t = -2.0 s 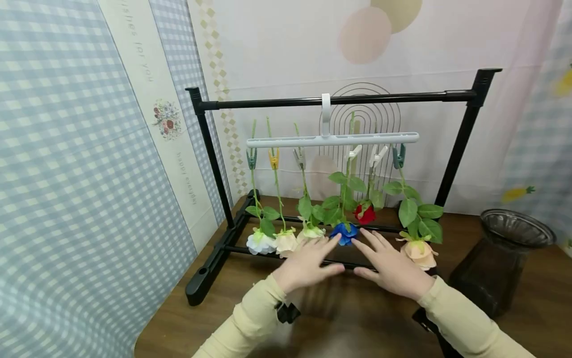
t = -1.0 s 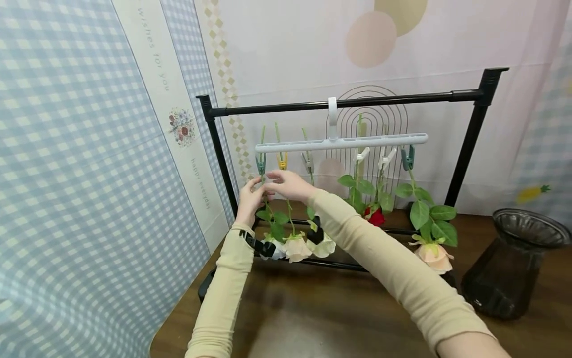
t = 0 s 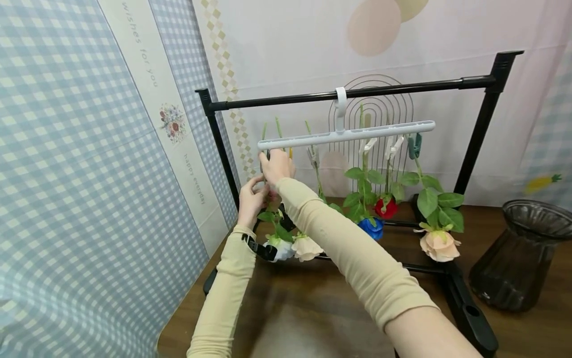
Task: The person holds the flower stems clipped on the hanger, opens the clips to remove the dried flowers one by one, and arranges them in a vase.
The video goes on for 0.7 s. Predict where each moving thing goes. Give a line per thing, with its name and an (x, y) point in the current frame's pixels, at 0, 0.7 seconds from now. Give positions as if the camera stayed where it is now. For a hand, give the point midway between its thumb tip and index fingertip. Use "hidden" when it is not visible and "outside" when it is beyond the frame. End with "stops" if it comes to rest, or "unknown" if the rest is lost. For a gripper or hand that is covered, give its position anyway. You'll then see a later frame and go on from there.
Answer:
pale blue-white rose: (281, 246) (264, 228)
left hand: (270, 179) (249, 175)

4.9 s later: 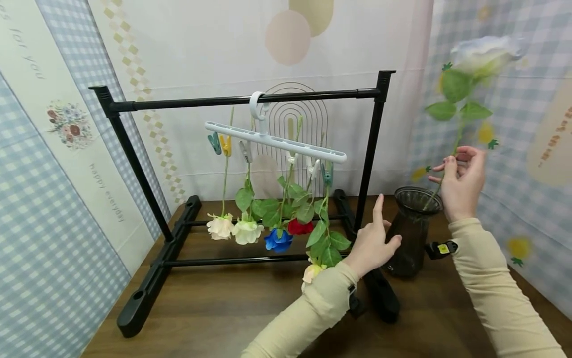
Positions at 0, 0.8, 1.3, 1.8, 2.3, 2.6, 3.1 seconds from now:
pale blue-white rose: (478, 66) (465, 124) (451, 148) (401, 181) (392, 192) stops
left hand: (393, 213) (398, 228) (408, 238) (402, 242) (379, 243) (278, 172) (222, 160)
right hand: (453, 151) (425, 190) (424, 209) (419, 217) (411, 200) (330, 181) (236, 160)

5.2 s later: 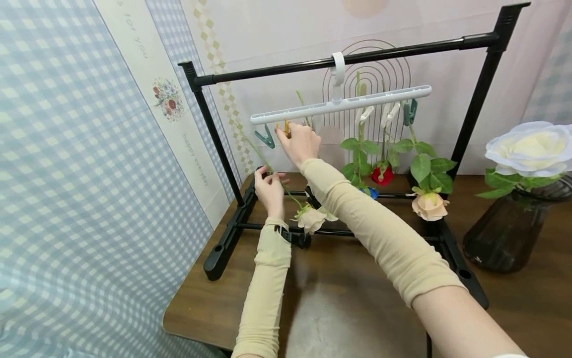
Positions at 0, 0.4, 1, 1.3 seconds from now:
peach rose with bare stem: (309, 218) (301, 210) (254, 202) (243, 202)
left hand: (275, 168) (271, 165) (289, 156) (310, 168)
right hand: (285, 135) (286, 136) (313, 171) (325, 179)

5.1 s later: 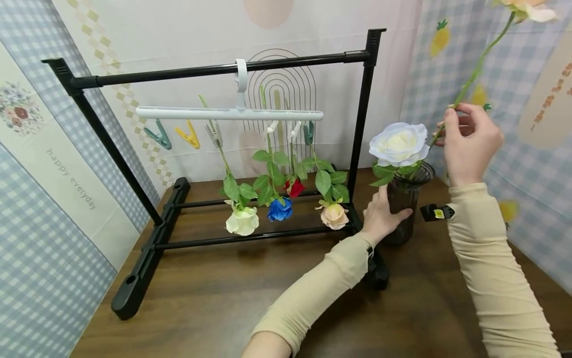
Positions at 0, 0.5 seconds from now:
peach rose with bare stem: (523, 12) (484, 42)
right hand: (449, 107) (436, 134)

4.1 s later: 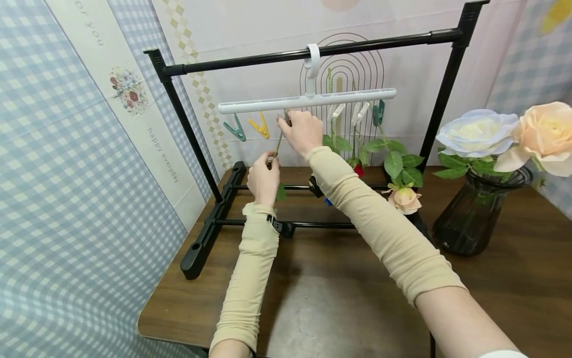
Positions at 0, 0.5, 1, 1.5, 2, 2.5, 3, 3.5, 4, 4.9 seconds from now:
cream rose: (248, 209) (222, 200) (246, 191) (254, 201) (260, 212) (268, 219) (271, 215) (300, 187) (323, 149) outside
white clip hanger: (308, 100) (304, 102) (302, 102) (290, 102) stops
left hand: (279, 154) (275, 178) (310, 200) (318, 207) (323, 216) (332, 222) (339, 222) (374, 239) (406, 240) (458, 202)
right hand: (286, 125) (284, 126) (284, 129) (306, 134) (332, 210) (348, 227) (352, 225) (394, 194) (426, 169) (512, 123)

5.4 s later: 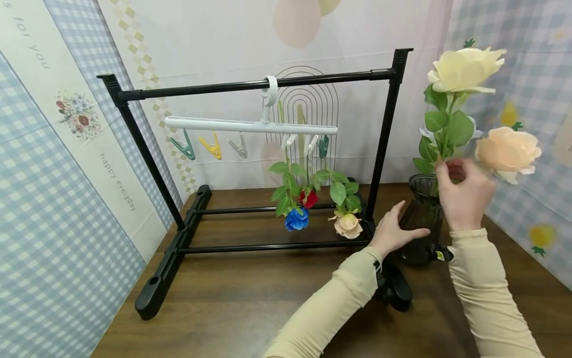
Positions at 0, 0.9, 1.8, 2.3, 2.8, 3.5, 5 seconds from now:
cream rose: (463, 75) (394, 144) (416, 148) stops
deep blue rose: (297, 219) (297, 219) (297, 219) (297, 219) (293, 226) (295, 226) (198, 241)
left hand: (418, 213) (421, 214) (398, 208) (308, 161) (291, 157) (296, 165) (250, 191)
right hand: (445, 162) (429, 190) (394, 187) (325, 157) (294, 142) (286, 138) (289, 137)

